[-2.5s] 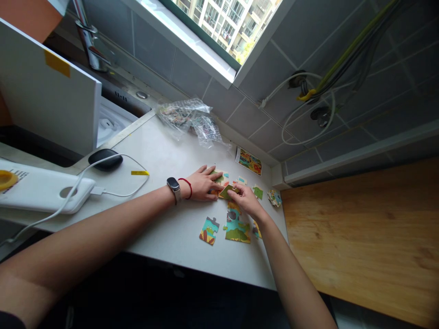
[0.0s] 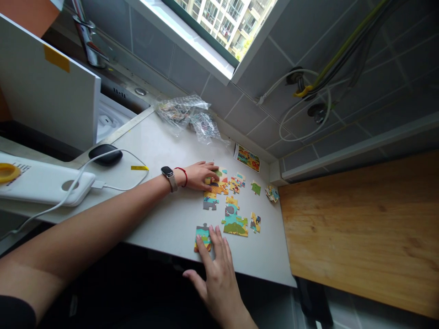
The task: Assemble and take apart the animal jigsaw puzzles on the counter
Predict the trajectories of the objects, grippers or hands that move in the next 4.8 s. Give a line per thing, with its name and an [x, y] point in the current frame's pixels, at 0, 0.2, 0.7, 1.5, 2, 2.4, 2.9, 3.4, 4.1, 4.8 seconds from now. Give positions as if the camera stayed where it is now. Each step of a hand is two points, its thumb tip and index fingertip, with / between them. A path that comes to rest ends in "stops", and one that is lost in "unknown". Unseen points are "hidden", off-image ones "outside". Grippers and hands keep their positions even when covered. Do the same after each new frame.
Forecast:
teal corner puzzle piece with red leaves: [202, 239] [199, 254] [213, 219] [210, 229] stops
elephant and bush puzzle section: [232, 218] [232, 218] [232, 218] [233, 215] [236, 225] [245, 234] [249, 259] [250, 267] [251, 280] [258, 277]
green and yellow edge puzzle piece: [242, 228] [242, 228] [242, 228] hidden hidden hidden [262, 259] [267, 270] [270, 275] hidden
left hand: [211, 190]/[218, 183] [211, 190]/[218, 183] [211, 190]/[218, 183] [211, 196]/[220, 180] [216, 190]/[223, 179] [213, 227]/[219, 202] [201, 242]/[218, 212] [202, 230]/[215, 209] [202, 228]/[211, 214] [203, 228]/[211, 214]
right hand: [192, 266]/[197, 236] [207, 264]/[197, 246] [217, 222]/[208, 210] [223, 220]/[229, 200] [223, 233]/[229, 210] [215, 256]/[223, 224] [222, 263]/[221, 244] [232, 272]/[222, 251] [232, 276]/[225, 264] [235, 269]/[231, 257]

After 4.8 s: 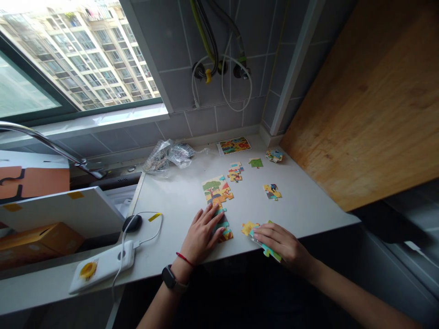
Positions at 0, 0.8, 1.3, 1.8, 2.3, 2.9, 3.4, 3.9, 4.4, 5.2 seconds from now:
elephant and bush puzzle section: [259, 238] [234, 214] [233, 210] [235, 219] [234, 220] [230, 219] stops
green and yellow edge puzzle piece: hidden hidden hidden hidden hidden hidden [271, 230] [257, 224] [246, 219] [247, 219]
left hand: [222, 228]/[224, 213] [222, 228]/[225, 212] [222, 228]/[225, 213] [221, 228]/[225, 213] [223, 230]/[225, 213] [226, 238]/[231, 218] [218, 234]/[229, 220] [223, 233]/[229, 221] stops
right hand: [264, 243]/[250, 235] [238, 219]/[225, 214] [236, 213]/[229, 206] [235, 239]/[228, 219] [237, 235]/[230, 223] [243, 229]/[232, 216] [279, 239]/[267, 218] [261, 232]/[258, 215] [252, 227]/[243, 220] [248, 224]/[241, 220]

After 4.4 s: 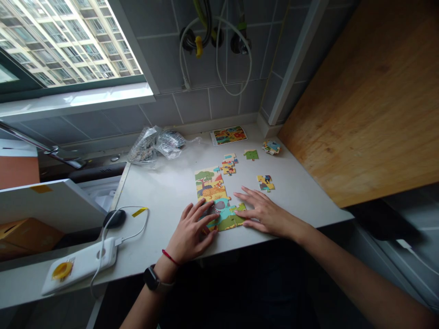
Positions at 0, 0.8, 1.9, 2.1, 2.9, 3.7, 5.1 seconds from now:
orange and yellow animal puzzle piece: [228, 168] [228, 168] [227, 170] [227, 171] [222, 183] stops
left hand: [213, 229]/[220, 216] [214, 230]/[220, 216] [216, 206]/[218, 198] [214, 188]/[218, 184] [214, 197]/[220, 189] [216, 207]/[207, 168] [213, 199]/[210, 177]
right hand: [244, 223]/[235, 216] [241, 220]/[233, 215] [230, 179]/[223, 164] [228, 177]/[220, 167] [226, 192]/[220, 187] [236, 162]/[230, 161] [244, 163]/[243, 155]

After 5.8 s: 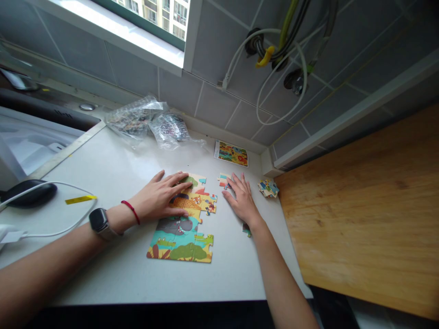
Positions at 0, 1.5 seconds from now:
cream puzzle piece with blue cloud: [224, 182] [206, 187]
right hand: [223, 192]/[225, 179] [216, 196]/[207, 188]

